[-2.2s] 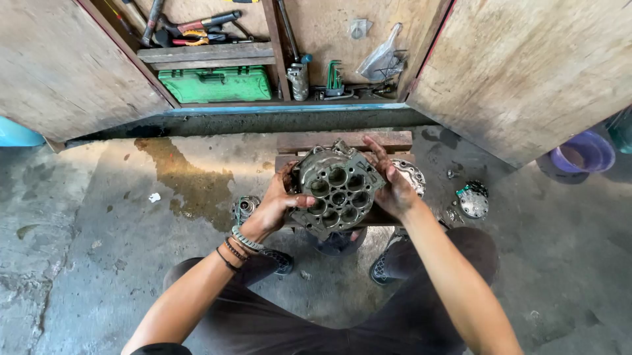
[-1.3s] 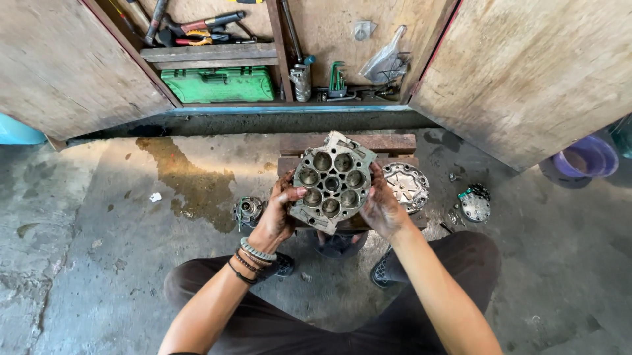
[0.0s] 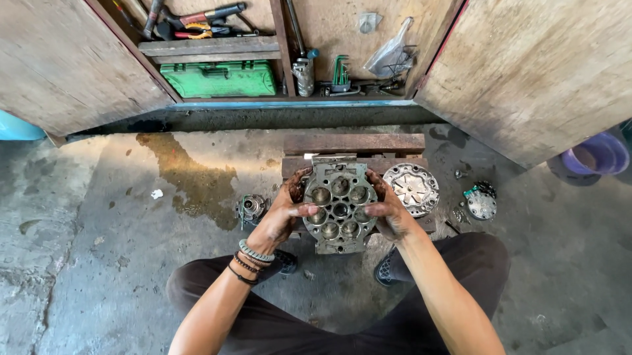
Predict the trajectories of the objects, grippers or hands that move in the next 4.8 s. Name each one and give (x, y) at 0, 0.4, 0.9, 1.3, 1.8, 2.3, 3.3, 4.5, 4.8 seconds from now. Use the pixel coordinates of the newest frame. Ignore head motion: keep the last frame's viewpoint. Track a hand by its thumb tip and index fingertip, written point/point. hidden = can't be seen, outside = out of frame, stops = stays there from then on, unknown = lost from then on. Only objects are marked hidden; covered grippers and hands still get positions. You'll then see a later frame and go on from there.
metal compressor housing with cylinder bores: (339, 207) (335, 210) (338, 213) (337, 219) (340, 205) (339, 208) (333, 195) (325, 204) (329, 204)
left hand: (321, 209)/(314, 168) (309, 199)/(312, 170) (308, 208)/(309, 185) (305, 214)/(306, 191) (299, 194)/(315, 201) (297, 190)/(321, 193) (287, 179)/(310, 184) (289, 195)/(292, 218) (328, 247)/(322, 226)
right hand: (365, 210)/(365, 171) (365, 214)/(360, 175) (369, 209)/(357, 185) (372, 217)/(347, 186) (371, 198)/(358, 169) (366, 198)/(357, 171) (359, 175)/(343, 163) (340, 235)/(355, 187) (373, 231)/(360, 182)

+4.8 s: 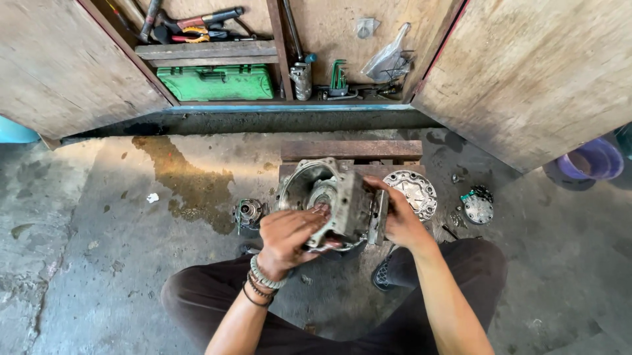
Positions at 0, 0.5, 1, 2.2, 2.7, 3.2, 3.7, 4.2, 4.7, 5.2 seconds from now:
metal compressor housing with cylinder bores: (331, 205) (325, 200) (330, 203) (336, 189) (338, 189) (338, 189) (336, 193) (338, 192) (337, 193) (342, 188)
left hand: (329, 248)/(324, 227) (324, 227)/(327, 214) (330, 225)/(335, 218) (320, 198)/(300, 165) (324, 203)/(299, 164) (326, 199)/(304, 165) (318, 195)/(303, 165) (318, 197)/(307, 166) (319, 200)/(314, 176) (321, 183)/(309, 172)
right hand: (374, 232)/(361, 183) (378, 219)/(360, 182) (357, 191)/(350, 177) (364, 184)/(371, 169) (371, 194)/(364, 167) (373, 190)/(366, 165) (367, 184)/(365, 177) (367, 189)/(365, 174) (368, 192)/(364, 180) (372, 179)/(372, 174)

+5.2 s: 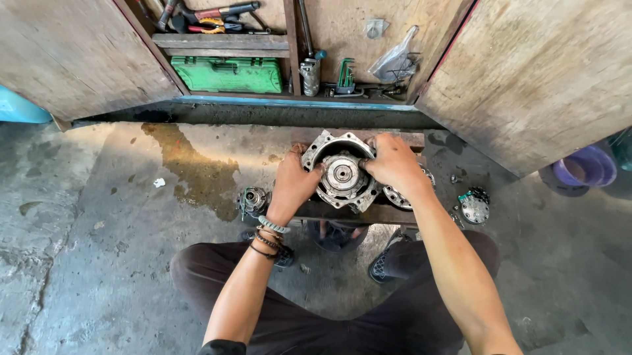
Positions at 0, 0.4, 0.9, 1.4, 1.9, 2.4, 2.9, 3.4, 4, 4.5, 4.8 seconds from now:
round valve plate with star-shaped reed: (409, 187) (409, 187) (409, 187) (401, 180) (396, 178) (404, 171) (410, 161) (405, 159) (385, 153) (388, 162) (390, 162)
left hand: (321, 166)/(310, 157) (326, 158)/(313, 158) (301, 159)/(304, 166) (292, 183)/(293, 178) (295, 187)/(294, 184) (295, 189)/(296, 186) (294, 189)/(295, 186) (294, 190)/(295, 186) (295, 192)/(296, 186) stops
right hand: (369, 166)/(370, 162) (366, 164)/(370, 158) (383, 147)/(384, 151) (391, 196)/(416, 153) (378, 212)/(404, 157) (397, 199)/(412, 155) (443, 152)/(405, 143) (448, 143)/(405, 144) (373, 174)/(395, 138) (377, 190)/(392, 145) (373, 188)/(393, 147)

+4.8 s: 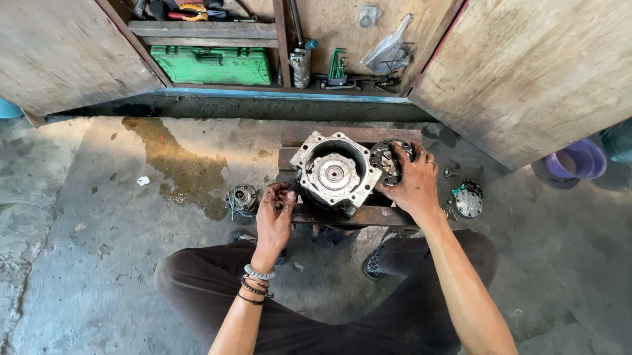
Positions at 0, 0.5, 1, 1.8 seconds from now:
left hand: (294, 195)/(292, 189) (280, 188)/(282, 184) (198, 196)/(207, 194) (241, 196)/(240, 190)
right hand: (372, 186)/(392, 143) (372, 196)/(387, 148) (374, 193)/(390, 147) (376, 201)/(394, 155)

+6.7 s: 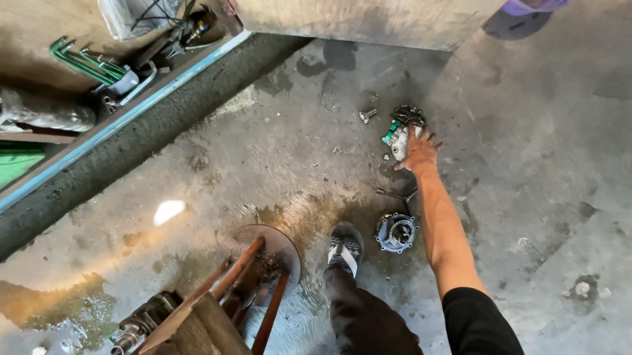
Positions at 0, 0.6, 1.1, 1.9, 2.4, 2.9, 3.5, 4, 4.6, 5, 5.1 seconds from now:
round metal end cover with green cap: (404, 143) (402, 141) (389, 148) (378, 148) (380, 152) (381, 157) (377, 169) (374, 174) (370, 179) (362, 176) (361, 177)
right hand: (395, 170)/(413, 123) (393, 161)/(410, 123) (381, 173)/(395, 132) (369, 162)/(400, 138) (375, 169)/(401, 146) (373, 173)/(401, 142) (375, 167)/(392, 151) (369, 167)/(391, 161) (365, 172)/(383, 167) (357, 183)/(373, 170) (360, 186)/(371, 173)

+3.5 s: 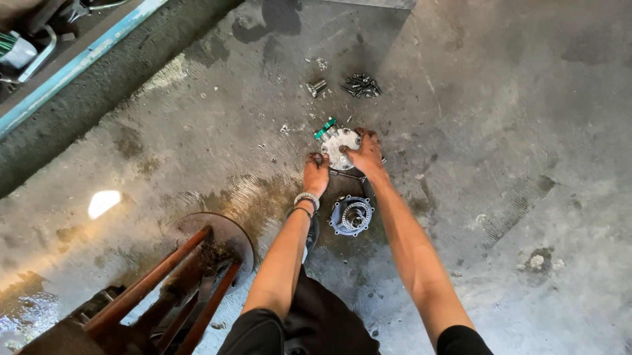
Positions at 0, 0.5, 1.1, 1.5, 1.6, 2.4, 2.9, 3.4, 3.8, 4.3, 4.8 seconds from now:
round metal end cover with green cap: (341, 148) (338, 154) (334, 159) (325, 157) (325, 159) (371, 205) (403, 319) outside outside outside outside
left hand: (327, 153)/(319, 157) (325, 158)/(319, 164) (319, 158)/(316, 162) (312, 157)/(312, 160) (305, 156)/(315, 160) (311, 159)/(317, 150) outside outside outside outside outside
right hand: (338, 147)/(355, 128) (332, 147)/(355, 139) (328, 153)/(347, 146) (321, 165)/(336, 150) (323, 169)/(334, 154) (365, 232)/(365, 233) (392, 331)/(410, 329) outside outside outside outside

